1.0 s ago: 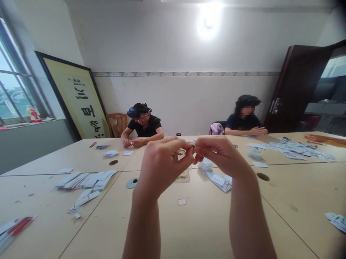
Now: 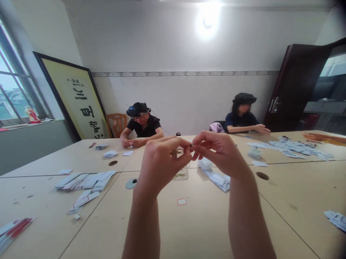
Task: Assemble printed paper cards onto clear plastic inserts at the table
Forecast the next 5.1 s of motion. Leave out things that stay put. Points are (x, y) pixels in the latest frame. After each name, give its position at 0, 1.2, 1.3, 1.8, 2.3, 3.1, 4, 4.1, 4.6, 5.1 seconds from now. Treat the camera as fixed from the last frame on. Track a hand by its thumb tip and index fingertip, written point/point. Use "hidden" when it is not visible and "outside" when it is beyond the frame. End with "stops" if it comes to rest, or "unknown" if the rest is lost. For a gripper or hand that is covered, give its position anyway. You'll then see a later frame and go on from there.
black printed sticker label: (191, 146) (189, 143) (190, 137) (188, 138) (184, 136) (187, 135) (180, 136) (181, 135) (187, 136) (188, 137)
white backing card with black outline: (192, 146) (189, 142) (191, 135) (189, 138) (185, 139) (188, 135) (181, 136) (181, 136) (188, 137) (190, 136)
left hand: (185, 148)/(189, 152) (183, 144)/(187, 147) (182, 143)/(185, 146) (183, 143)/(186, 147) (179, 144)/(182, 147) (191, 142)/(185, 151) (185, 139)/(182, 150) (186, 139)/(182, 151) (188, 140)/(184, 140) (186, 142)/(185, 141)
right hand: (190, 150)/(192, 152) (188, 149)/(191, 150) (189, 149)/(192, 149) (190, 145)/(194, 148) (194, 142)/(197, 145) (191, 142)/(194, 145) (185, 144)/(189, 149) (187, 141)/(190, 147) (192, 136)/(194, 140) (195, 134)/(197, 139)

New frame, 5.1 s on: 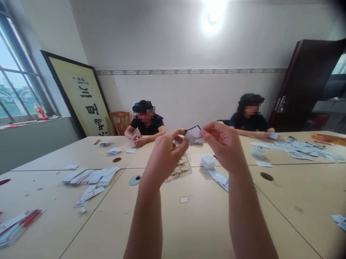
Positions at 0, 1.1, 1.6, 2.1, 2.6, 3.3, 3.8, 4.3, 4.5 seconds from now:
clear plastic box with small gold parts: (179, 165) (178, 167) (178, 166) (177, 167) (178, 168) (175, 170) (174, 170) (175, 173) (176, 174)
black printed sticker label: (192, 135) (189, 136) (188, 136) (189, 137) (191, 138) (192, 139) (193, 140) (195, 142) (196, 141)
white backing card with black outline: (194, 135) (191, 135) (191, 135) (192, 134) (196, 133) (200, 133) (202, 134) (206, 134) (208, 133)
left hand: (190, 140)/(189, 139) (188, 142)/(189, 148) (188, 138)/(188, 135) (186, 142)/(188, 135) (185, 143)/(190, 135) (186, 146)/(190, 136) (186, 148)/(191, 144) (189, 149)/(195, 147) (190, 149)/(195, 148)
right hand: (200, 132)/(201, 137) (191, 133)/(194, 145) (191, 135)/(188, 139) (191, 134)/(190, 137) (196, 133)/(204, 140) (202, 129)/(207, 136) (206, 124)/(211, 133) (212, 121)/(217, 132) (213, 122)/(218, 131)

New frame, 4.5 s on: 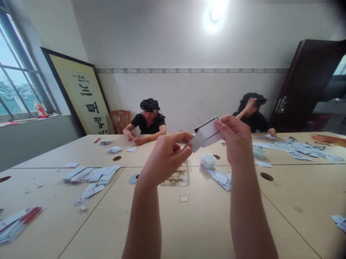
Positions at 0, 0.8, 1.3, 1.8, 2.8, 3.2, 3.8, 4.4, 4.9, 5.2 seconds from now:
clear plastic box with small gold parts: (176, 173) (169, 165) (166, 166) (158, 164) (141, 159) (146, 159) (183, 162) (186, 169) (183, 166) (186, 165)
black printed sticker label: (197, 140) (192, 137) (190, 139) (178, 138) (153, 136) (158, 137) (187, 155) (187, 166) (195, 149) (198, 148)
white backing card with black outline: (209, 132) (213, 132) (220, 129) (322, 147) (230, 177) (243, 179) stops
left hand: (191, 148)/(196, 147) (184, 142)/(180, 148) (180, 141)/(177, 149) unknown
right hand: (215, 121)/(220, 130) (220, 121)/(224, 128) (229, 119)/(234, 125) outside (226, 173)/(231, 170) (220, 177)/(220, 176) (187, 167)/(194, 160) (187, 163)/(188, 163) (191, 160)/(196, 153) (189, 162)/(200, 151)

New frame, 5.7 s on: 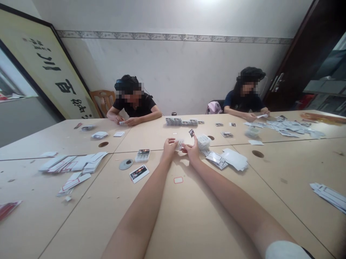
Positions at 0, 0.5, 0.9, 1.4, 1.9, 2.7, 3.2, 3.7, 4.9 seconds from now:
left hand: (178, 141)/(174, 140) (178, 142)/(183, 142) (182, 142)/(184, 144) (185, 144)/(185, 146) (187, 145)/(188, 143) (184, 144)/(184, 144) (175, 138)/(177, 140) (165, 137)/(169, 139) (179, 141)/(177, 144)

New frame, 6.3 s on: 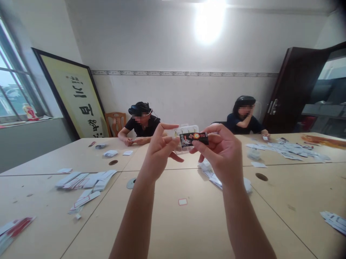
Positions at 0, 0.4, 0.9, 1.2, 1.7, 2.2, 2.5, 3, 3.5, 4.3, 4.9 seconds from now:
clear plastic box with small gold parts: (185, 138) (194, 147) (199, 153) stops
black printed sticker label: (194, 139) (203, 146) (206, 147) stops
left hand: (182, 138)/(178, 129) (186, 144)/(182, 135) (189, 141)/(192, 137) (188, 143)/(193, 138) (193, 147)/(196, 138) (193, 148)/(195, 139) (193, 147)/(195, 139) (194, 146)/(195, 140) (195, 147)/(195, 141) (195, 145)/(195, 141) (193, 146)/(190, 136)
right hand: (195, 142)/(204, 137) (205, 148)/(214, 144) (208, 147)/(218, 146) (208, 149)/(216, 148) (209, 150)/(219, 148) (209, 150)/(218, 151) stops

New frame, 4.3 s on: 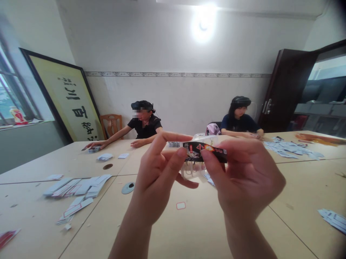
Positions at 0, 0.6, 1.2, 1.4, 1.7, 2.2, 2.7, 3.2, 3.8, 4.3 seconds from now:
clear plastic box with small gold parts: (197, 156) (197, 157) (198, 156) (198, 156) (197, 155) (197, 152) (196, 151) (194, 149) (193, 146) (192, 146)
black printed sticker label: (204, 152) (205, 152) (204, 152) (204, 152) (203, 151) (202, 149) (201, 148) (198, 145) (196, 144) (195, 144)
left hand: (191, 148)/(191, 143) (189, 148)/(186, 138) (187, 145)/(182, 147) (187, 145)/(182, 147) (187, 146)/(181, 148) (188, 145)/(183, 149) (188, 147)/(183, 148) (186, 146)/(181, 146) stops
right hand: (207, 152)/(216, 153) (207, 151)/(215, 153) (205, 151)/(214, 151) (206, 151)/(214, 152) (203, 151)/(212, 149) (201, 149)/(211, 148) (200, 148)/(208, 146) (203, 147)/(207, 143) (198, 152)/(202, 140) (200, 152)/(203, 141)

